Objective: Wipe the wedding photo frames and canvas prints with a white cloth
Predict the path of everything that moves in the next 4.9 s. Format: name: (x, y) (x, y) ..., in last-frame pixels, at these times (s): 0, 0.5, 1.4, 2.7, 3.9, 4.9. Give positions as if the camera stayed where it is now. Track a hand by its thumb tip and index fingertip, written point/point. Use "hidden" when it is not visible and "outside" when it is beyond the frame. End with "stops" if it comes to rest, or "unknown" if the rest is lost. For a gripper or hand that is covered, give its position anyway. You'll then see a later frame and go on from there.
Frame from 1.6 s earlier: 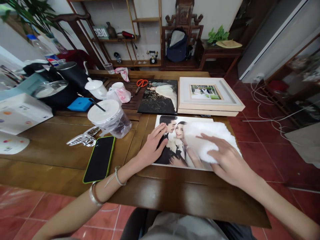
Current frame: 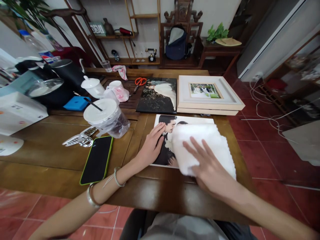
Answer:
white cloth: (202, 150) (214, 152) (202, 178) (198, 173) (207, 141) (229, 129)
right hand: (196, 170)/(192, 172) (216, 174)/(207, 176) (182, 199)/(187, 206) (198, 198)/(191, 202) (212, 147)/(209, 151) (233, 136)/(233, 142)

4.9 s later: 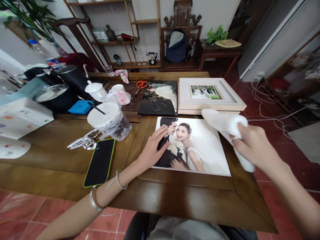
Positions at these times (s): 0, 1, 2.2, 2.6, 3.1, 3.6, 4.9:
white cloth: (231, 130) (209, 173) (202, 175) (199, 130) (205, 166) (200, 136) (198, 128)
right hand: (235, 137)/(235, 143) (214, 204)/(203, 203) (224, 213)/(202, 206) (198, 146)/(194, 146) (204, 197)/(199, 198) (196, 154)/(193, 153) (187, 142)/(185, 141)

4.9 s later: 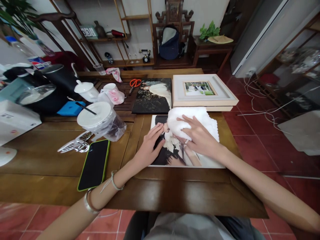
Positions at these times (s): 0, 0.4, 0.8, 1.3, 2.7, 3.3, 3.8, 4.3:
white cloth: (193, 125) (192, 137) (199, 164) (194, 137) (189, 123) (199, 125) (188, 154) hidden
left hand: (164, 140)/(167, 127) (164, 140)/(167, 127) (164, 140)/(167, 127) (160, 136)/(165, 126) (163, 138)/(168, 129) (163, 138)/(167, 126) (160, 136)/(160, 122) (162, 139)/(166, 126)
right hand: (182, 138)/(181, 137) (189, 158)/(180, 156) (213, 186)/(203, 189) (190, 158)/(180, 157) (189, 130)/(187, 133) (198, 139)/(190, 139) (196, 180)/(185, 183) unknown

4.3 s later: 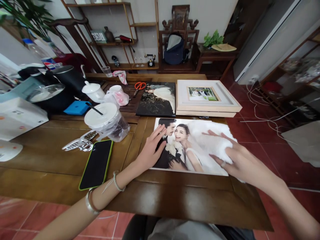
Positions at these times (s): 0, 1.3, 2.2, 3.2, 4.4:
white cloth: hidden (204, 132) (198, 143) (202, 173) (211, 143)

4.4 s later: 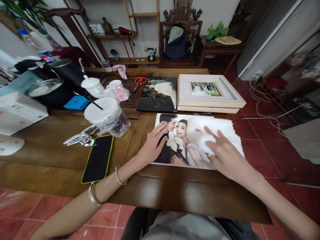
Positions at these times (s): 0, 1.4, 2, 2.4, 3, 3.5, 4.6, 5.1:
white cloth: (214, 139) (180, 120) (213, 128) (187, 140) (208, 124) (206, 141) (198, 128) (202, 173)
left hand: (167, 137)/(171, 126) (167, 136)/(171, 127) (167, 136)/(172, 126) (165, 134)/(167, 121) (166, 136)/(170, 125) (166, 136)/(170, 125) unknown
right hand: (215, 157)/(204, 155) (174, 119)/(176, 123) (213, 132)/(206, 134) (190, 164)/(177, 164) (223, 142)/(215, 145) (213, 167)/(199, 166) (200, 146)/(191, 142) (212, 204)/(194, 198)

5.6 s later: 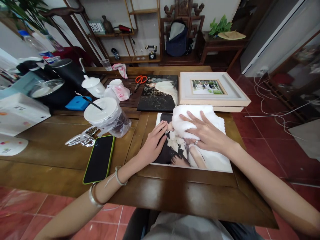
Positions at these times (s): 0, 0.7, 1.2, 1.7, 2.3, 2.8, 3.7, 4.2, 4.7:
white cloth: (198, 123) (204, 160) (194, 121) (190, 154) (199, 133) (184, 120) (185, 127) (197, 173) (208, 130)
left hand: (166, 136)/(171, 125) (167, 137)/(172, 125) (166, 136)/(171, 125) (165, 134)/(170, 124) (166, 137)/(172, 126) (165, 137)/(171, 126) (164, 135)/(169, 121) (167, 135)/(173, 126) (170, 142)/(173, 126)
right hand: (192, 138)/(185, 135) (198, 187)/(195, 187) (185, 132)/(181, 132) (189, 184)/(182, 182) (194, 134)/(190, 139) (176, 110)/(180, 124) (190, 149)/(179, 148) (211, 205)/(196, 210) (219, 148)/(213, 153)

